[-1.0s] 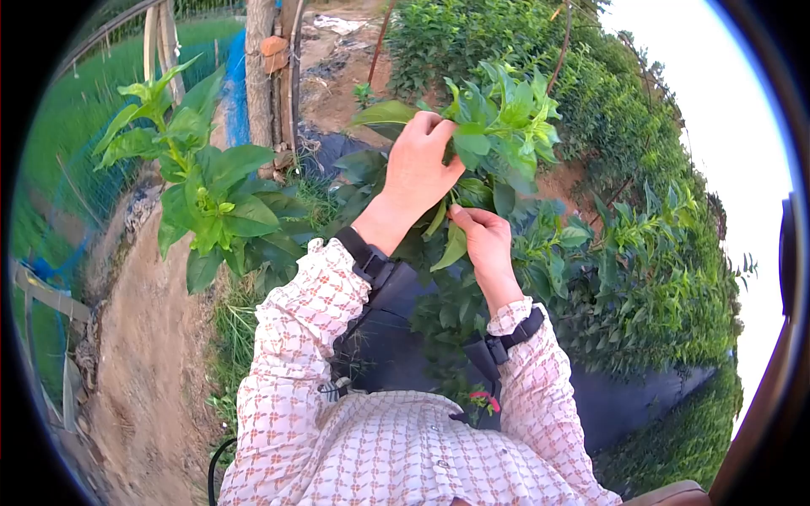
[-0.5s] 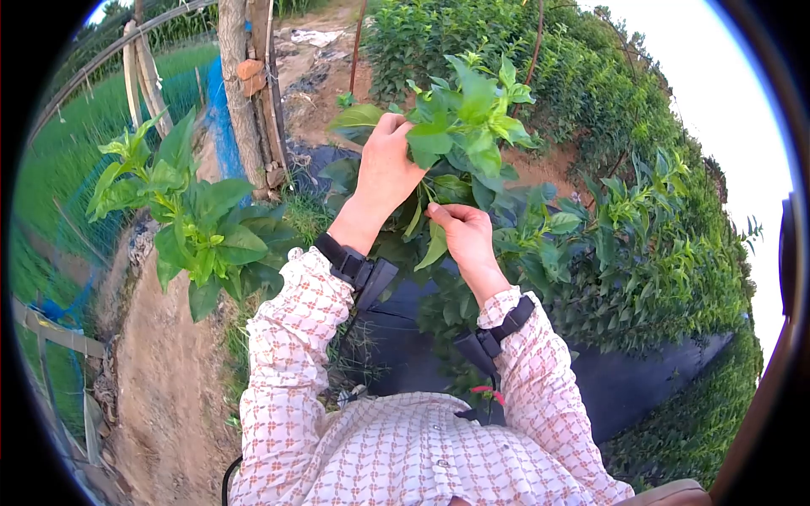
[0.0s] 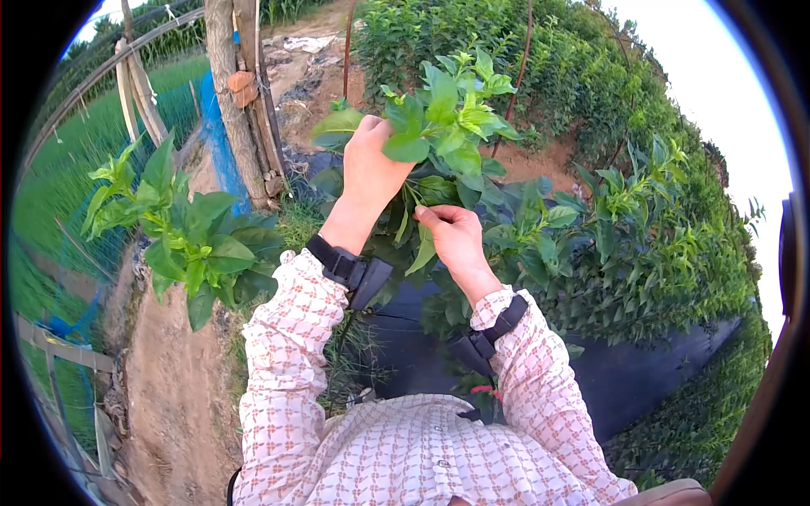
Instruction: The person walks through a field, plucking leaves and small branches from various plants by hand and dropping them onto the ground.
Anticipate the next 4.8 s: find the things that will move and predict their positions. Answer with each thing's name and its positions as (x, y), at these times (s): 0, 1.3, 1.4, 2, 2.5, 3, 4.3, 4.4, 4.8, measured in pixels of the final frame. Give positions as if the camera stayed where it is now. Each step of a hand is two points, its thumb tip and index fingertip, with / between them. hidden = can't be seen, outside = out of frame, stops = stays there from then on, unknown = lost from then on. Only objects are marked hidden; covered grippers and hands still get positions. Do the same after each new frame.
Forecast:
tall leafy branch with pale green tip: (445, 124) (476, 140) (482, 148) (498, 181) (506, 212) (510, 216) (504, 220) (505, 216) (471, 225)
left hand: (416, 144)/(406, 129) (382, 164)/(389, 150) (411, 188)/(412, 177) (393, 179)/(389, 178) (443, 285)/(455, 264) (432, 238)/(432, 213) (449, 297)/(449, 287) (443, 293)/(445, 286) (367, 268)/(369, 257)
right hand: (420, 209)/(419, 216) (465, 202)/(460, 207) (466, 206)/(463, 212) (480, 226)/(475, 231) (492, 253)/(487, 258) (493, 257)/(489, 256) (493, 259)/(488, 264) (490, 257)/(486, 261) (539, 247)/(528, 250)

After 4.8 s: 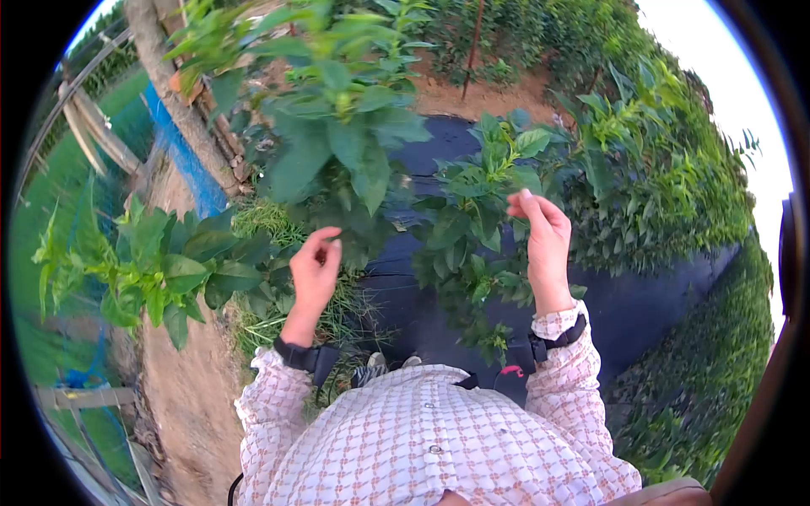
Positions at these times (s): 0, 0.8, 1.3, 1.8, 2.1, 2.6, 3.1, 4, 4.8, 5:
small leafy shoot with young tip: hidden (477, 283) (477, 283) (472, 282) (476, 284) (489, 287) (490, 288) (512, 273) stops
left hand: (337, 243)/(337, 231) (457, 280)/(459, 278) (491, 283)/(495, 274) (478, 271)/(469, 278) (476, 275)/(471, 271) (482, 288)/(483, 282) (481, 285)/(477, 290) (487, 279)/(494, 270) (550, 287)/(545, 273) (543, 296)/(538, 292)
right hand: (524, 192)/(512, 196) (579, 311)/(571, 311) (577, 337)/(570, 340) (559, 334)/(551, 337) (537, 322)/(530, 327) (496, 303)/(491, 306) (487, 303)/(486, 308) (549, 303)/(542, 310) (555, 324)/(550, 326) (585, 304)/(586, 302)

